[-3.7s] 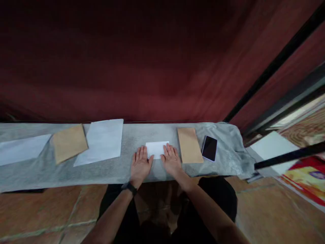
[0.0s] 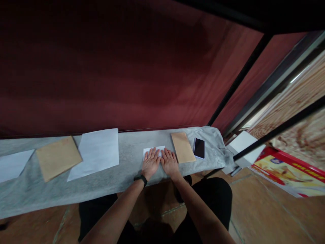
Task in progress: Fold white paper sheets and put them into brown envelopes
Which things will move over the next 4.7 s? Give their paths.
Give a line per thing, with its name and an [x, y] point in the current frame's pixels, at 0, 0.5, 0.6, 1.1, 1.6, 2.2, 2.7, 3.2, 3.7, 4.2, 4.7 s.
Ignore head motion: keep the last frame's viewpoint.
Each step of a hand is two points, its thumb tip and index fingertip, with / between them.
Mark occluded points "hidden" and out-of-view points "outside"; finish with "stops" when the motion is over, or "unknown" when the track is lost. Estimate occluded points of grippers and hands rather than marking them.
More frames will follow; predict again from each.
left hand: [159, 158]/[159, 151] [155, 157]/[153, 149] [154, 157]/[151, 149] [152, 158]/[151, 150] [152, 160]/[151, 152] [148, 157]/[146, 150] [145, 158]/[144, 149] [158, 166]/[158, 158] [151, 165]/[148, 156] [155, 166]/[153, 156] [159, 165]/[158, 155]
right hand: [162, 159]/[162, 151] [162, 158]/[162, 151] [162, 157]/[163, 151] [157, 154]/[158, 148] [162, 149]/[161, 147] [155, 165]/[157, 157] [156, 165]/[157, 158] [158, 166]/[158, 157] [163, 164]/[164, 156] [160, 171]/[160, 161] [161, 171]/[161, 161]

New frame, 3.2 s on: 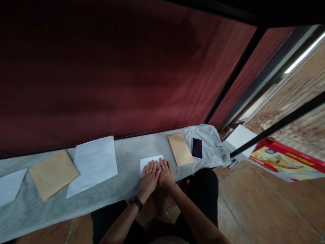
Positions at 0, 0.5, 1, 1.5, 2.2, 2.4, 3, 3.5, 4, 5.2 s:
left hand: [156, 172]/[156, 163] [150, 172]/[146, 162] [154, 172]/[151, 162] [158, 170]/[156, 160] [153, 173]/[154, 162] [154, 173]/[154, 161] [150, 171]/[146, 161] [148, 171]/[144, 162] [165, 173]/[166, 164] unknown
right hand: [157, 172]/[156, 162] [162, 169]/[162, 160] [160, 176]/[158, 167] [160, 176]/[159, 166] [153, 172]/[153, 162] [156, 170]/[155, 161] [160, 166]/[160, 157] [156, 179]/[155, 169] [161, 180]/[160, 172] [155, 177]/[158, 166]

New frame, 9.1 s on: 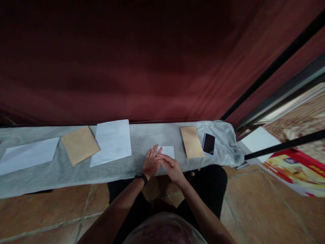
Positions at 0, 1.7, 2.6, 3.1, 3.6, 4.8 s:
left hand: [161, 158]/[162, 149] [162, 158]/[162, 149] [161, 158]/[161, 148] [167, 160]/[168, 152] [168, 159]/[168, 151] [156, 152]/[155, 150]

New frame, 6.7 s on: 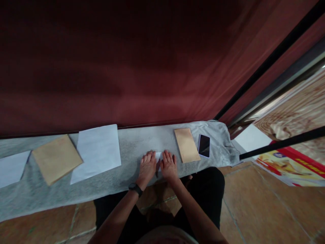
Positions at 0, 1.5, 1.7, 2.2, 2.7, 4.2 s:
left hand: [155, 161]/[156, 153] [160, 170]/[162, 161] [160, 170]/[162, 160] [151, 172]/[149, 159] [156, 175]/[157, 162] [163, 170]/[165, 160]

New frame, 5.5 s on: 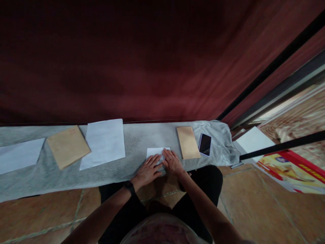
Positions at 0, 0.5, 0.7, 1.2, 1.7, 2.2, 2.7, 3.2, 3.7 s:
left hand: [161, 173]/[164, 164] [161, 173]/[164, 163] [159, 169]/[162, 158] [158, 160]/[157, 150] [162, 173]/[164, 163] [161, 173]/[163, 162] [157, 165]/[154, 153] [169, 163]/[167, 151] [157, 160]/[154, 149]
right hand: [163, 162]/[162, 153] [163, 163]/[162, 153] [164, 170]/[163, 159] [164, 169]/[162, 159] [165, 163]/[164, 154] [163, 164]/[164, 154] [164, 167]/[166, 156] stops

